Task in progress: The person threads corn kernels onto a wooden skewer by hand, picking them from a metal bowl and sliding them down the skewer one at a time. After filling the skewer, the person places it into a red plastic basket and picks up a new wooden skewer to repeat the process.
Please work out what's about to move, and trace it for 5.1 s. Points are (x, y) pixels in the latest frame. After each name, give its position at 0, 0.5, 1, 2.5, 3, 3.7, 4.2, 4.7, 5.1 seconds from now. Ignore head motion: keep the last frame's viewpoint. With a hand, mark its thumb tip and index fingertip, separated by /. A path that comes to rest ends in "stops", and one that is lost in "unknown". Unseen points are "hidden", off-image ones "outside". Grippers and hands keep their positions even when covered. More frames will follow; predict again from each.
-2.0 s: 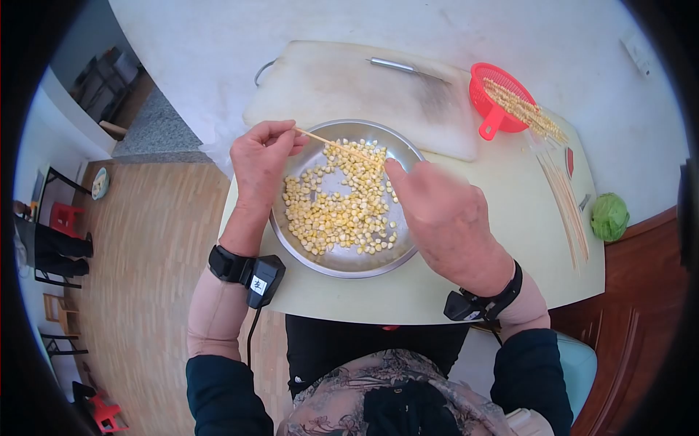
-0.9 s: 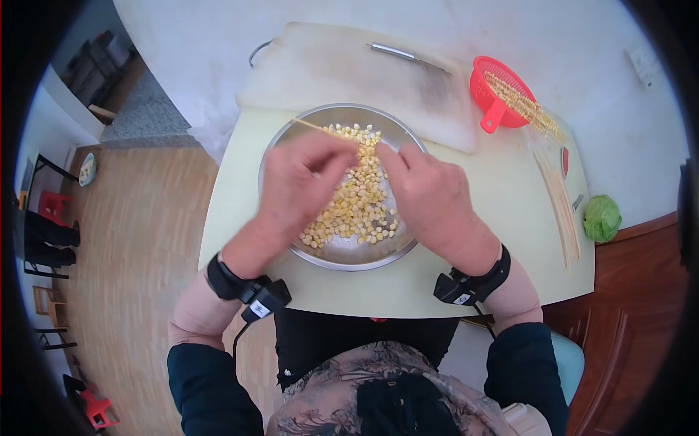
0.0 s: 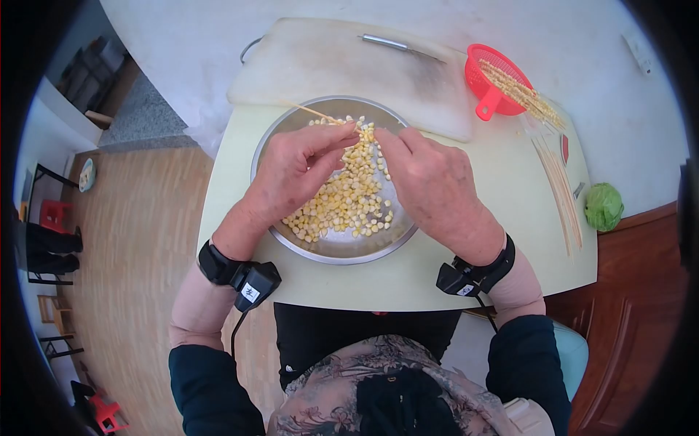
wooden skewer with corn kernels: (352, 126) (358, 127) (407, 124) (407, 150) (413, 175) (403, 143) (372, 117) (384, 112) (365, 120)
left hand: (336, 149)/(356, 125) (335, 146)/(351, 125) (292, 118)/(296, 115) (295, 124)/(306, 108) (310, 166)/(314, 158) (306, 172)/(310, 165) (288, 114)/(294, 107) (285, 111)/(289, 104) (285, 110)/(288, 105)
right hand: (398, 163)/(396, 149) (396, 160)/(394, 148) (463, 136)/(460, 138) (459, 153)/(447, 144) (461, 175)/(450, 170) (474, 145)/(464, 136) (452, 136)/(442, 124) (450, 132)/(444, 121) (442, 141)/(434, 128)

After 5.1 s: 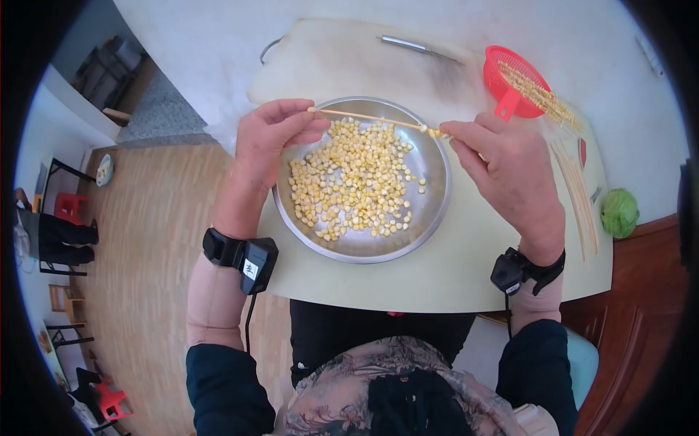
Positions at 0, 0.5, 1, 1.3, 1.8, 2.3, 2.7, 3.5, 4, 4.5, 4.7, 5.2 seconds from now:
wooden skewer with corn kernels: (389, 121) (386, 123) (384, 124) (386, 128) (384, 124) (384, 125) (384, 126) (382, 128) (368, 133) (395, 116) (399, 117) (391, 122)
yellow corn kernel: (311, 109) (310, 109) (309, 109) (310, 109) (309, 109) (309, 108) (309, 110) (307, 110) (298, 103) (317, 93) (320, 94) (312, 100)
left hand: (309, 109)/(311, 104) (306, 112)/(310, 104) (307, 111)/(309, 104) (309, 110)/(310, 105) (307, 112)/(311, 102) (308, 110)/(310, 103) (308, 112)/(309, 105) (305, 113)/(306, 106) (294, 106)/(296, 100) (301, 109)/(306, 96) (305, 103)/(306, 89) (310, 108)/(314, 100)
right hand: (464, 143)/(456, 130) (461, 149)/(454, 134) (459, 151)/(452, 136) (459, 156)/(455, 140) (459, 156)/(454, 142) (458, 157)/(456, 144) (462, 158)/(458, 146) (460, 165)/(453, 153) (439, 173)/(427, 148) (471, 154)/(467, 142) (480, 149)/(473, 135) (471, 158)/(476, 155)

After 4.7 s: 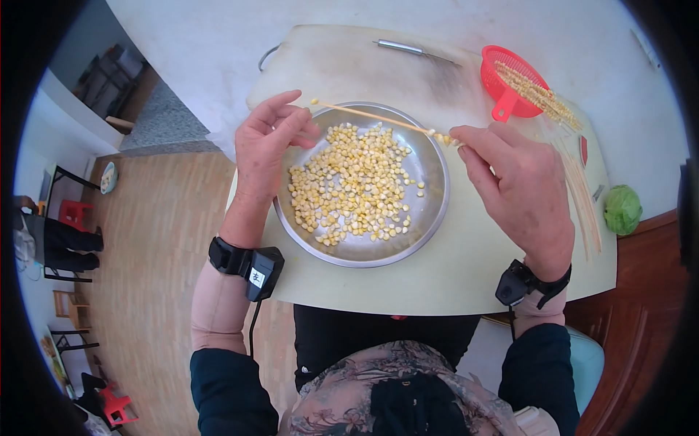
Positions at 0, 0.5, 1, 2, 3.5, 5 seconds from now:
wooden skewer with corn kernels: (393, 121) (386, 126) (384, 129) (367, 129) (359, 128) (358, 124)
yellow corn kernel: (315, 101) (309, 107) (302, 110) (290, 105) stops
left hand: (302, 110)/(302, 96) (307, 115)/(310, 106) (295, 112)/(301, 102) (284, 109)/(288, 100) stops
right hand: (475, 150)/(467, 137) (467, 160)/(471, 156) (465, 162)/(461, 148) (449, 173)/(446, 161) (441, 170)/(429, 145) (435, 151)/(427, 134)

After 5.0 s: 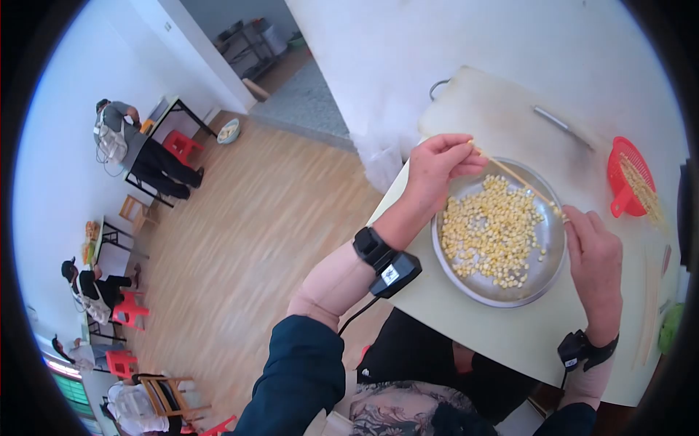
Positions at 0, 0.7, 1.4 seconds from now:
wooden skewer with corn kernels: (525, 184) (509, 184) (502, 185)
right hand: (572, 226)/(571, 211) (550, 235)/(546, 217) (538, 240)/(534, 218)

